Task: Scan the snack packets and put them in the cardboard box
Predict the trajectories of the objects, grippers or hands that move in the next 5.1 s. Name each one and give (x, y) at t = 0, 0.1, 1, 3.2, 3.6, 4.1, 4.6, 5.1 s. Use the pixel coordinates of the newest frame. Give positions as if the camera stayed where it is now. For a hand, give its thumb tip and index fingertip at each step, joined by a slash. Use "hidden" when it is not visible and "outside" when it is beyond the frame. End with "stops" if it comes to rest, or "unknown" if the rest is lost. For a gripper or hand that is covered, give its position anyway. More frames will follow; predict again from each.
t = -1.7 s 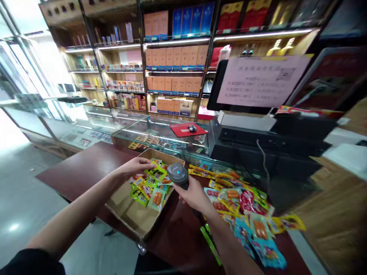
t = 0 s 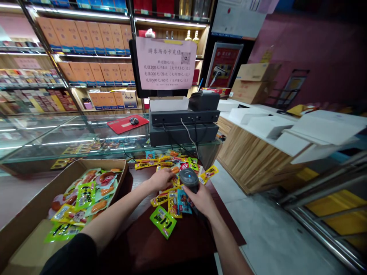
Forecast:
handheld barcode scanner: (189, 180) (190, 180) (173, 181) (120, 176) (162, 171) (183, 178) (179, 180) (180, 181)
yellow mini-sausage packet: (173, 171) (172, 170) (161, 164) (82, 199) stops
yellow mini-sausage packet: hidden hidden (160, 189) (160, 189) (160, 189) (160, 189) (165, 186) (161, 180)
right hand: (186, 186)/(187, 184) (186, 187)/(187, 185) (168, 188)/(171, 184) (116, 187)/(121, 182) (157, 180)/(159, 176) (177, 185)/(180, 182) (175, 187)/(177, 184) (176, 188)/(178, 184)

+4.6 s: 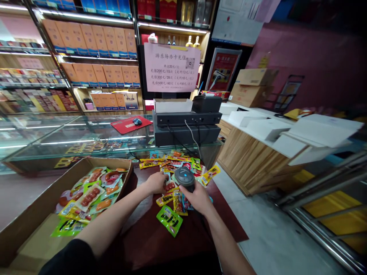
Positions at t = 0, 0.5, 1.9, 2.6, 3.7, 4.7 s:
handheld barcode scanner: (185, 179) (186, 179) (182, 179) (178, 179) (170, 173) (155, 168)
yellow mini-sausage packet: (170, 185) (166, 178) (160, 166) (163, 165) (149, 158) (117, 169)
left hand: (165, 193)/(167, 181) (164, 183)/(170, 178) (169, 169)/(166, 167) (163, 164)/(160, 162) (149, 158)/(146, 156) (128, 158)/(127, 159)
right hand: (181, 185)/(182, 183) (182, 186)/(183, 182) (178, 187)/(180, 182) (174, 186)/(176, 182) (166, 181)/(169, 179) (151, 177)/(154, 176)

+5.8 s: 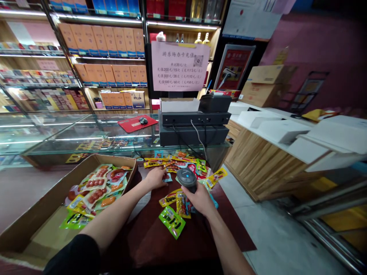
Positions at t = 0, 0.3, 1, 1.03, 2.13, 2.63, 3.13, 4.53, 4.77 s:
handheld barcode scanner: (187, 180) (187, 180) (183, 183) (183, 183) (176, 171) (129, 172) hidden (186, 175) (177, 177)
blue snack packet: (167, 177) (161, 174) (167, 166) (166, 166) (156, 159) (89, 176) hidden (97, 190) (97, 190)
small green snack packet: hidden hidden hidden hidden hidden hidden hidden (166, 173) (161, 163)
left hand: (166, 185)/(166, 177) (165, 175)/(164, 174) (167, 168)/(163, 163) (167, 168)/(163, 164) (156, 160)/(151, 156) (88, 168)/(86, 167) (136, 165)/(134, 166) (164, 170)/(162, 173) (161, 162)/(160, 163)
right hand: (184, 187)/(185, 184) (184, 188)/(185, 185) (180, 191)/(181, 185) (180, 191)/(181, 185) (171, 180)/(173, 176) (125, 183)/(129, 179) unknown

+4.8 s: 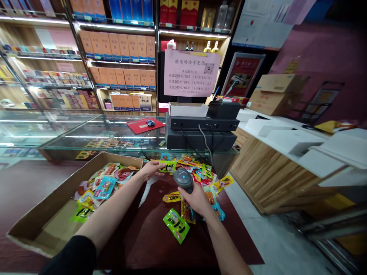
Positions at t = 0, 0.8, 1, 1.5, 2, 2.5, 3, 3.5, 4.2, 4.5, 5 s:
handheld barcode scanner: (183, 180) (179, 181) (179, 181) (177, 179) (148, 178) (166, 176) (206, 181) (194, 183) (177, 185) stops
small green snack packet: (167, 166) (166, 166) (166, 166) (164, 162) (112, 170) hidden hidden hidden hidden hidden hidden
red snack packet: (198, 179) (198, 179) (198, 179) (198, 179) (198, 179) (198, 179) (198, 179) (201, 181) (162, 172) stops
left hand: (167, 164)/(166, 166) (166, 164)/(165, 164) (166, 164)/(165, 164) (163, 160)/(161, 160) (113, 161)/(112, 163) (152, 162)/(150, 163) (194, 181)/(189, 182) (198, 180)/(192, 180) (160, 169)/(155, 168) stops
right hand: (180, 187)/(181, 182) (176, 189)/(177, 185) (176, 189)/(177, 185) (173, 187)/(175, 184) (144, 187)/(146, 184) (163, 186)/(165, 181) (202, 188)/(202, 184) unknown

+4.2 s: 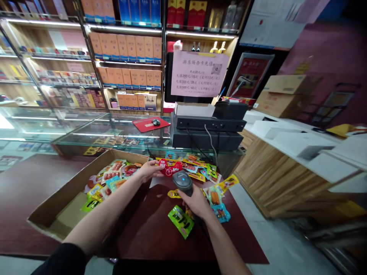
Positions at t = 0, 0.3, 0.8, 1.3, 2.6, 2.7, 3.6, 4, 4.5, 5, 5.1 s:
handheld barcode scanner: (183, 183) (185, 182) (185, 181) (178, 177) (200, 183) (203, 186) (195, 178) (187, 170) (188, 169) (183, 167) (180, 168)
red snack packet: (170, 168) (170, 168) (171, 168) (161, 163) hidden hidden hidden hidden hidden hidden hidden
long yellow sausage packet: (174, 194) (174, 194) (174, 194) (174, 194) (174, 194) (174, 194) (176, 172) (176, 171) (177, 171) (163, 160) (147, 158)
left hand: (166, 166)/(161, 165) (167, 167)/(162, 165) (167, 167)/(162, 166) (156, 162)/(152, 161) (182, 182)/(180, 180) (182, 186)/(180, 183) (179, 181)/(176, 174) (182, 177)/(175, 173) (182, 177)/(175, 173) (167, 166)/(162, 163) (150, 166)/(145, 163)
right hand: (179, 190)/(181, 189) (180, 189)/(183, 188) (181, 189)/(183, 189) (173, 184)/(176, 183) (196, 189)/(198, 186) (198, 191)/(200, 190) (188, 184)/(190, 187) (180, 174)/(182, 178) (181, 174)/(183, 177) (176, 174)/(179, 177) (173, 173)/(176, 176)

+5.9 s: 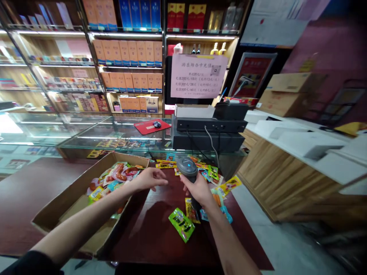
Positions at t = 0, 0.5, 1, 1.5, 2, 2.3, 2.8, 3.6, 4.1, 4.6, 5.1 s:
handheld barcode scanner: (187, 169) (194, 172) (194, 174) (189, 178) (187, 178) (187, 178) (187, 177) (172, 173) (190, 174) (197, 177) (194, 179)
long yellow sausage packet: (128, 181) (110, 202) stops
small yellow snack packet: (192, 211) (192, 208) (184, 187) (175, 165) (175, 165) (174, 166) (174, 164) (86, 190) stops
bright green snack packet: (182, 225) (182, 225) (182, 225) (182, 225) (182, 225) (182, 225) (182, 225) (182, 225) (182, 225) (181, 224) (184, 196)
left hand: (168, 182)/(165, 180) (192, 216)/(190, 196) unknown
right hand: (181, 175)/(183, 179) (188, 178)/(190, 182) (188, 179)/(190, 184) (183, 183)/(185, 186) (181, 184)/(183, 186) (181, 184)/(183, 187) (181, 184)/(184, 185) (167, 181)/(170, 182) (184, 180)/(187, 182) (190, 183)/(193, 187) (188, 185)/(191, 188)

